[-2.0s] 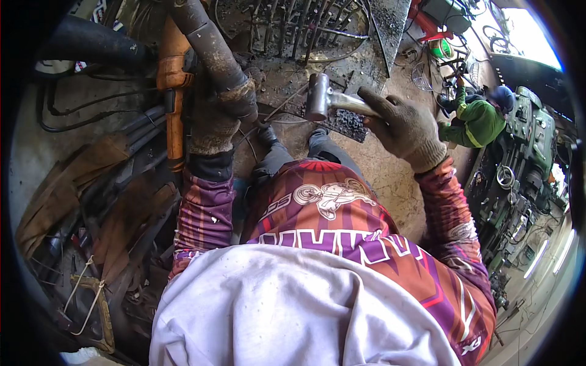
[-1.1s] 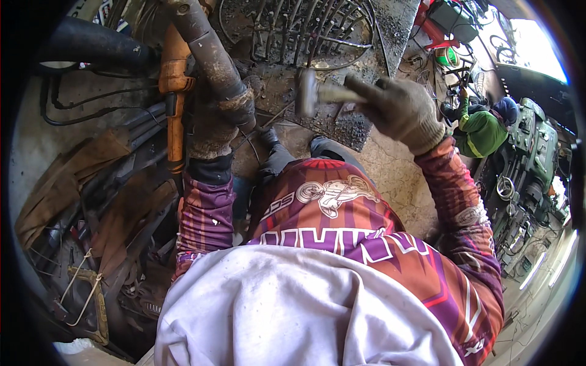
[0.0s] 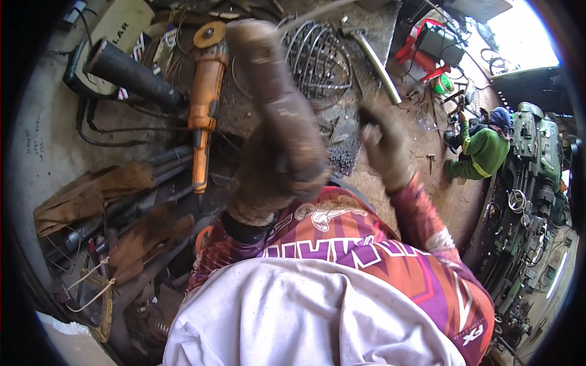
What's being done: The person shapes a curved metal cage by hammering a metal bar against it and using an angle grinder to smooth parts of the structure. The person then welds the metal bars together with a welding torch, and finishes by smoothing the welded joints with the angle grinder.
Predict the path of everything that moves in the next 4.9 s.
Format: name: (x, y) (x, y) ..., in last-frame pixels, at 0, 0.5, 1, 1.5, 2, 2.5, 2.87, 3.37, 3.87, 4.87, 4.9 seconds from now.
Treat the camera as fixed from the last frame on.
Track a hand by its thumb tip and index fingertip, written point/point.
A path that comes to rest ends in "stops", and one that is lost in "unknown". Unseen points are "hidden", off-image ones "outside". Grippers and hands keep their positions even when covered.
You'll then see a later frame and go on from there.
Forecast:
metal welding torch with hose: (284, 110) (490, 133) (539, 106) (557, 106) (501, 15) outside outside outside stops
orange angle grinder: (206, 91) (206, 91) (206, 91) (206, 91) (206, 91) (206, 91) (206, 91) (206, 91) (206, 91) (197, 73) (198, 71)
left hand: (318, 158)/(310, 123) (453, 156)/(451, 132) (506, 115)/(496, 98) (522, 99)/(512, 77) (425, 91)/(413, 79) (404, 118)/(393, 115) (394, 129)/(383, 127) (397, 121)/(386, 121) (400, 136)/(388, 137) (218, 89)/(187, 82) (216, 90)/(185, 84)
right hand: (357, 130)/(365, 103) (447, 161)/(418, 130) (493, 123)/(483, 100) (501, 93)/(485, 69) (479, 7)/(474, 3) outside outside outside (411, 26)/(406, 18) (402, 175)/(400, 179) (399, 180)/(398, 183)

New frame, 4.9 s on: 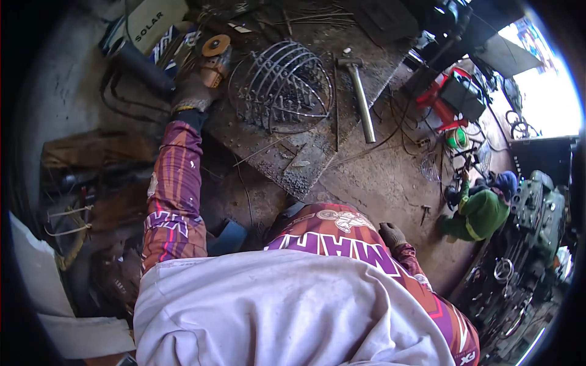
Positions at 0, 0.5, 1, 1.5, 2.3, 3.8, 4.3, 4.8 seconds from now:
orange angle grinder: (211, 71) (195, 134) (356, 175) (365, 208) (358, 214) (365, 217) (361, 211) (364, 211)
left hand: (219, 92)/(197, 79) (224, 148)/(201, 128) (372, 229)/(372, 185) (293, 184)/(292, 161) (280, 147)/(281, 142) (298, 152)/(309, 148) (285, 152)/(301, 142) (276, 163)/(286, 157)
right hand: (379, 223)/(378, 226) (355, 216)/(355, 202) (346, 260)/(354, 232) (316, 278)/(333, 252) (317, 277)/(332, 256) (325, 274)/(336, 255) stops

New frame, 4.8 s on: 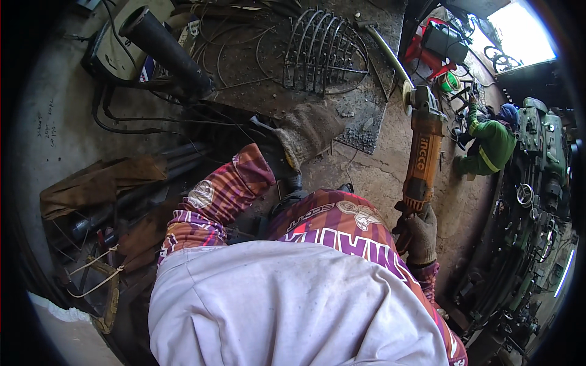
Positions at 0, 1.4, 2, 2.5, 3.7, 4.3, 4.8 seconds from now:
orange angle grinder: (423, 151) (374, 156) (372, 161) (374, 161) (374, 159) (371, 158) (369, 157)
left hand: (328, 128)/(335, 120) (389, 186)/(389, 162) (385, 190)/(388, 172) (386, 188)/(391, 170) (389, 183)/(392, 167) (385, 178)/(388, 163) (384, 184)/(385, 162)
right hand: (410, 216)/(408, 199) (379, 234)/(392, 195) (373, 233)/(391, 203) (375, 231)/(393, 200) (381, 231)/(398, 197) (379, 231)/(395, 196) (376, 226)/(395, 196)

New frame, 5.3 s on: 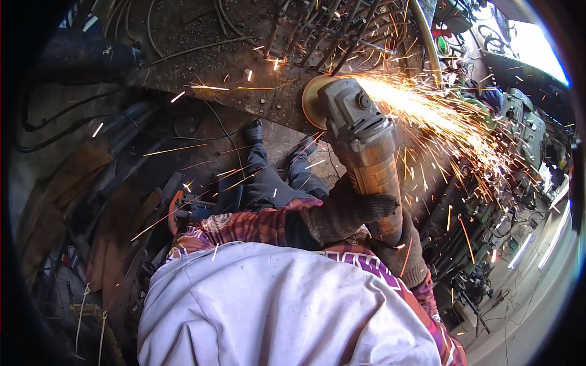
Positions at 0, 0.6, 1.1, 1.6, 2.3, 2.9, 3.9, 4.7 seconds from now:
steel hammer: (428, 40) (428, 40) (428, 40) (428, 40) (428, 40) (428, 40) (428, 40) (485, 73)
orange angle grinder: (368, 157) (372, 157) (433, 169) (478, 200) (465, 135) (467, 35) outside (481, 45)
left hand: (387, 209)/(388, 170) (390, 204)/(388, 171) (427, 221)/(425, 186) (454, 202)/(454, 179) (450, 162)/(436, 131) (314, 97)/(286, 83) (320, 104)/(299, 93) (250, 38)/(220, 17)
right hand: (366, 242)/(388, 202) (366, 239)/(389, 198) (378, 239)/(397, 205) (414, 238)/(402, 202) (410, 185)/(413, 173) (442, 85)/(432, 71) (457, 28)/(469, 23) (454, 97)/(451, 74)

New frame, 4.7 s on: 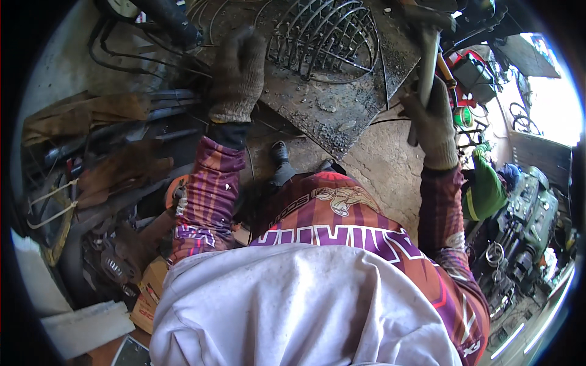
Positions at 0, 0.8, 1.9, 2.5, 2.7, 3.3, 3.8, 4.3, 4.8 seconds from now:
steel hammer: (428, 59) (335, 101) (325, 100) (349, 109) (356, 111) (375, 135) (361, 135) (319, 113) (328, 115)
left hand: (260, 41)/(249, 29) (274, 31)/(275, 28) (263, 36)/(266, 28) (250, 56)/(253, 41) (260, 55)/(269, 39) (290, 60)/(311, 49) (283, 59)/(301, 39) (276, 65)/(293, 43) (286, 64)/(301, 47)
right hand: (409, 88)/(414, 76) (336, 117)/(348, 102) (327, 128)/(337, 115) (347, 112)/(338, 121) (358, 107)/(337, 119) (382, 127)/(355, 122) (354, 152)/(368, 131) (320, 139)/(329, 122) (322, 140)/(333, 128)

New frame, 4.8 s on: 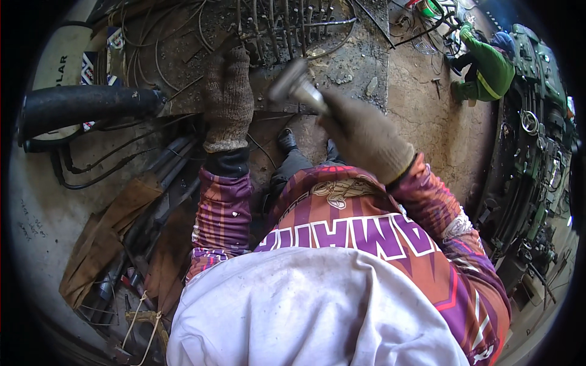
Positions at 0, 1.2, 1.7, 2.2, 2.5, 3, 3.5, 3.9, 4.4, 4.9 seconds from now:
steel hammer: (310, 96) (316, 109) (325, 128) (342, 158) (348, 161) (348, 162) (349, 154) (356, 149) (363, 138) (357, 134)
left hand: (240, 73)/(240, 50) (246, 67)/(237, 49) (249, 63)/(239, 47) (305, 65)/(296, 36) (293, 62)/(265, 28) (229, 63)/(188, 57) (211, 67)/(209, 58) (224, 66)/(220, 52) (235, 69)/(236, 53) (266, 70)/(260, 47)
right hand: (321, 123)/(323, 103) (328, 132)/(324, 112) (337, 150)/(333, 128) (351, 181)/(348, 152) (358, 181)/(354, 152) (364, 181)/(355, 152) (357, 172)/(356, 142) (358, 168)/(360, 143) (367, 158)/(366, 130) (364, 153)/(364, 127)

